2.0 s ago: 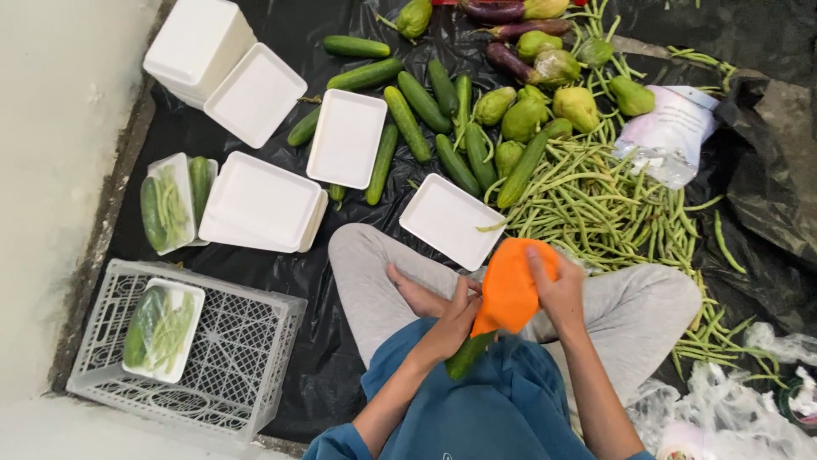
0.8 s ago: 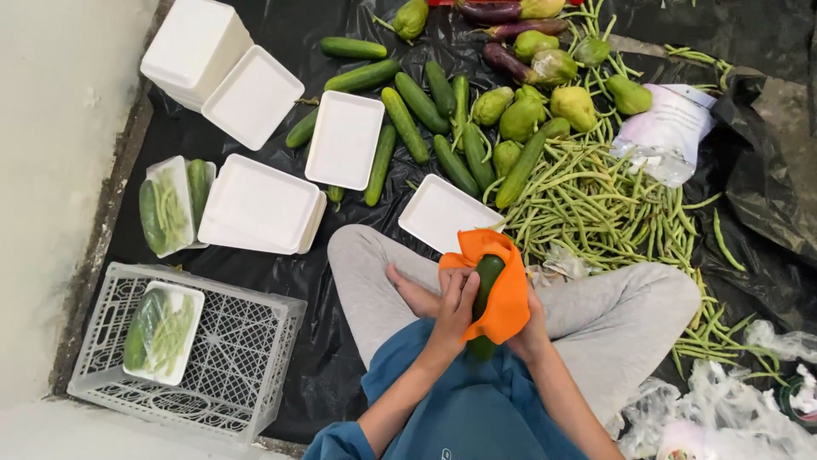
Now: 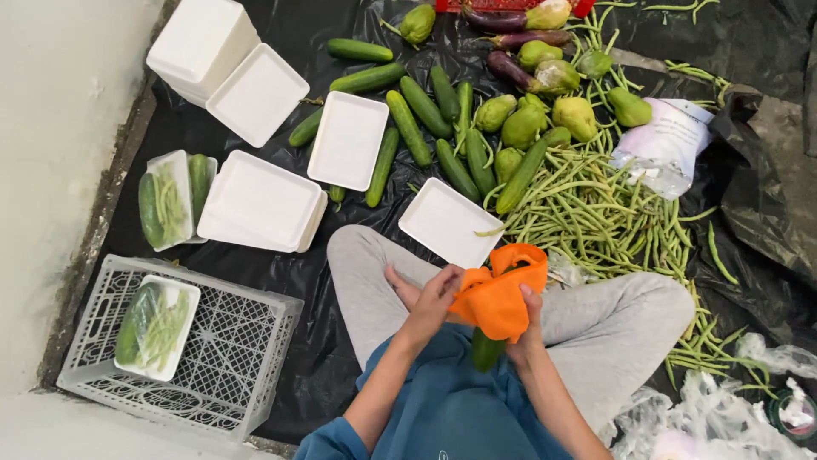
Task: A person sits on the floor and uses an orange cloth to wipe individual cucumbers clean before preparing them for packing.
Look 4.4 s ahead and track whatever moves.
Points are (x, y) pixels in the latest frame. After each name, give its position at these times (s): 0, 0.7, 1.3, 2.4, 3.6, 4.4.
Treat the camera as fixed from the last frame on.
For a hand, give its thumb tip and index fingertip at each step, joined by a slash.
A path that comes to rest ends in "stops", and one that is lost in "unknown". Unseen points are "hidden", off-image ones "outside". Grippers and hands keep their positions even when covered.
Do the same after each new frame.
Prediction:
orange cloth: (500, 294) (521, 281) (500, 283) (459, 272) (469, 274) (428, 252)
dark green cucumber: (494, 322) (502, 315) (482, 324) (471, 323) (485, 329) (528, 289)
left hand: (459, 278)/(474, 282) (510, 308)/(504, 294) (482, 275)/(480, 269) (433, 263)/(405, 259) (457, 270)/(462, 251) (428, 245)/(427, 239)
right hand: (519, 271)/(508, 263) (537, 270)/(537, 266) (505, 278)/(510, 264) (473, 342)/(469, 317) (482, 343)/(469, 333) (536, 305)/(504, 283)

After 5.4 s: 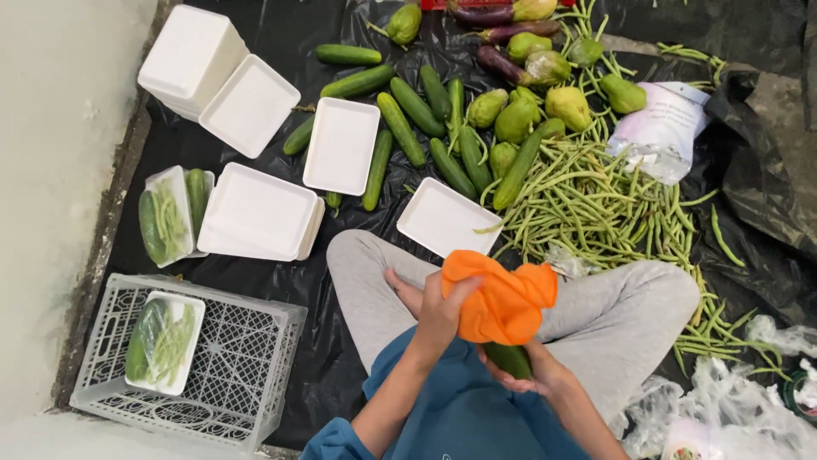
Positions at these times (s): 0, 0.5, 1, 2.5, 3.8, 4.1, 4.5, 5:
orange cloth: (499, 298) (473, 270) (428, 280) (467, 308) (472, 326) (453, 307) (475, 299) (493, 283)
dark green cucumber: (500, 340) (481, 304) (483, 295) (438, 290) (477, 293) (450, 276) (468, 293) (487, 294)
left hand: (475, 283)/(482, 274) (467, 251)/(460, 259) (420, 267)/(412, 239) (434, 283)/(390, 270) (420, 271)/(397, 270) (431, 277)/(389, 268) (470, 291)/(469, 281) (467, 292)/(470, 267)
right hand: (514, 321)/(484, 356) (479, 321)/(482, 321) (485, 319)/(496, 289) (488, 306)/(474, 300) (480, 273)/(477, 252) (465, 363)/(459, 294) (485, 296)/(485, 290) (504, 293)/(493, 288)

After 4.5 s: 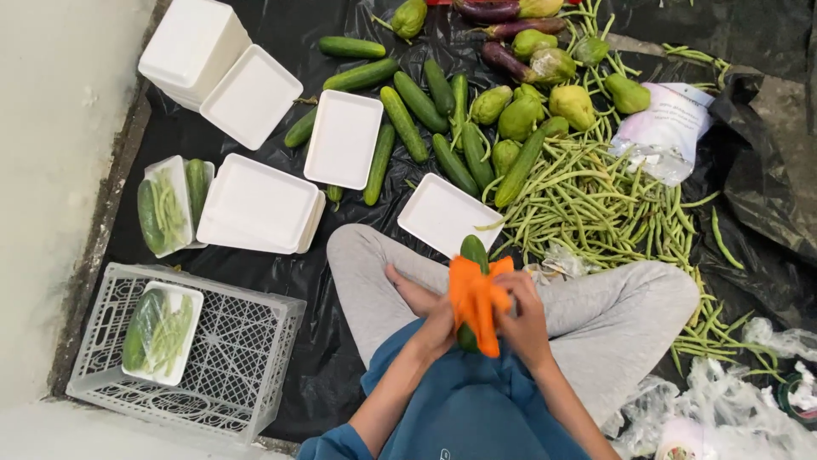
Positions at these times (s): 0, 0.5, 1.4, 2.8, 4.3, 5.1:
orange cloth: (479, 299) (497, 283) (479, 293) (466, 321) (471, 302) (509, 239)
dark green cucumber: (471, 293) (491, 294) (472, 292) (440, 262) (461, 264) (492, 320)
left hand: (473, 290)/(473, 281) (471, 292)/(475, 267) (458, 261)/(484, 268) (433, 259)/(439, 244) (467, 268)/(455, 237) (491, 281)/(492, 268)
right hand: (489, 296)/(490, 290) (507, 293)/(496, 287) (485, 308)/(476, 288) (479, 327)/(484, 288) (473, 325)/(488, 300) (512, 238)/(521, 245)

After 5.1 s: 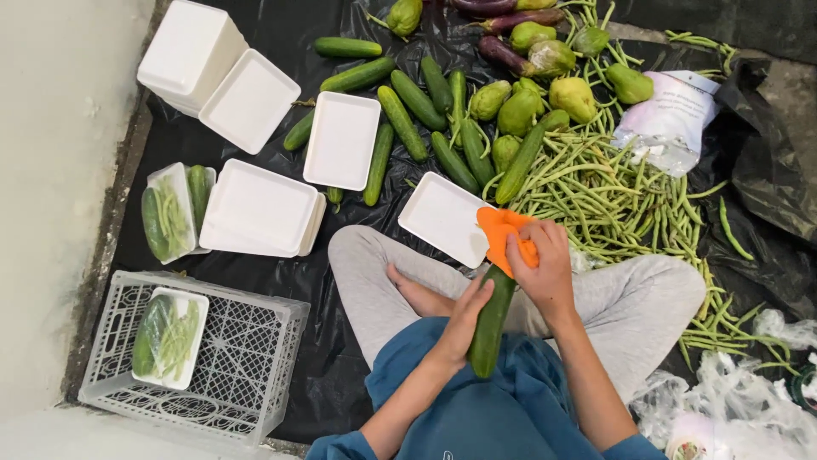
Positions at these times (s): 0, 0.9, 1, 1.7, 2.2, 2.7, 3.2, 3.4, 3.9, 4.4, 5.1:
orange cloth: (506, 238) (450, 315) (460, 294) (453, 313) (486, 274) (476, 318) (474, 306) (495, 269) (468, 309) (463, 328) (474, 296)
dark green cucumber: (492, 319) (470, 266) (478, 285) (457, 274) (479, 314) (479, 310) (472, 300) (477, 318) (462, 289) (473, 289) (465, 318)
left hand: (489, 280)/(491, 266) (452, 245)/(467, 227) (456, 253)/(470, 237) (443, 253)/(456, 252) (474, 275)/(475, 261) (469, 281)/(482, 279) (469, 275)/(479, 264) (477, 284)/(484, 278) (459, 273)/(479, 280) (458, 267)/(484, 276) (463, 269)/(488, 285)
right hand: (508, 237)/(517, 243) (461, 316)/(467, 306) (472, 290)/(481, 282) (446, 323)/(455, 307) (482, 270)/(488, 258) (469, 309)/(477, 302) (466, 308)/(478, 298) (480, 266)/(493, 261) (437, 329)/(459, 306) (446, 316)/(467, 308) (471, 277)/(482, 272)

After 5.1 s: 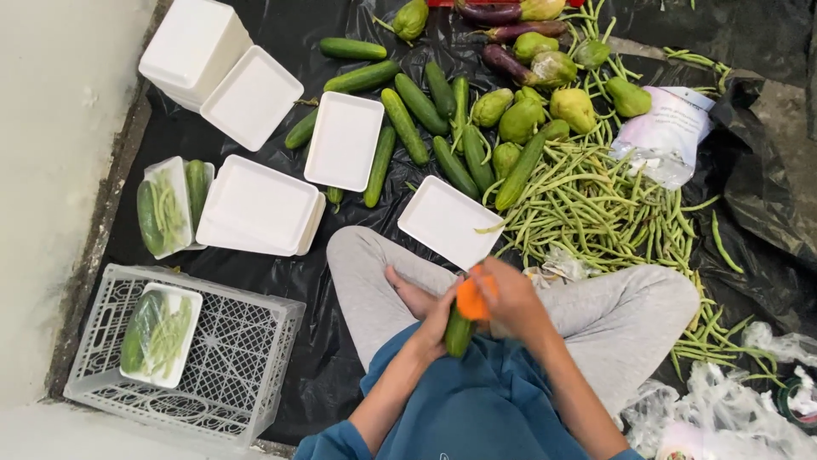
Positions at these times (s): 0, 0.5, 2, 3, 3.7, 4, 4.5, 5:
orange cloth: (472, 298) (457, 302) (443, 305) (448, 317) (492, 269) (441, 326) (480, 276) (449, 305)
dark green cucumber: (461, 319) (463, 285) (458, 273) (466, 288) (478, 323) (468, 291) (478, 326) (476, 309)
left hand: (460, 271)/(484, 287) (467, 275)/(484, 286) (442, 274)/(402, 261) (477, 272)/(484, 280) (471, 288)/(483, 291) (431, 265)/(416, 266) (481, 286)/(489, 286) (479, 286)/(486, 299)
right hand: (469, 279)/(481, 274) (445, 321)/(452, 303) (456, 317)/(464, 311) (448, 335)/(461, 327) (497, 275)/(503, 271) (450, 344)/(465, 327) (489, 279)/(504, 274) (456, 319)/(471, 310)

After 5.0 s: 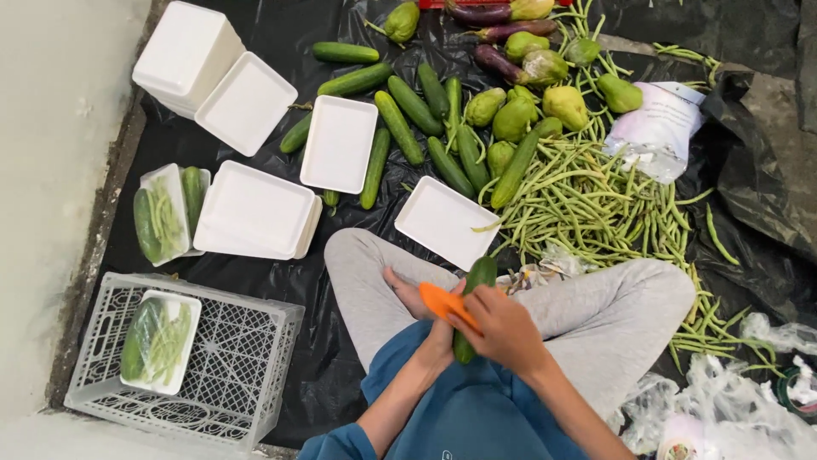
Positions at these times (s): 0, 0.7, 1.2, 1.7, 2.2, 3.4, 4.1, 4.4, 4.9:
orange cloth: (446, 305) (487, 262) (442, 325) (473, 281) (441, 296) (453, 307) (479, 260) (457, 291) (441, 324)
dark green cucumber: (474, 308) (475, 330) (467, 299) (474, 324) (461, 303) (462, 302) (471, 323) (469, 317) (461, 298)
left hand: (475, 286)/(484, 298) (478, 282)/(491, 303) (464, 282)/(473, 293) (467, 286)/(473, 288) (451, 287)/(462, 291) (466, 283)/(475, 292) (471, 284)/(478, 282) (461, 285)/(468, 287) (461, 285)/(471, 293)
right hand: (452, 319)/(468, 310) (490, 275)/(506, 275) (448, 344)/(460, 332) (478, 298)/(495, 286) (449, 319)/(460, 303) (453, 323)/(468, 314) (486, 272)/(496, 270) (460, 309)/(471, 301) (442, 341)/(453, 330)

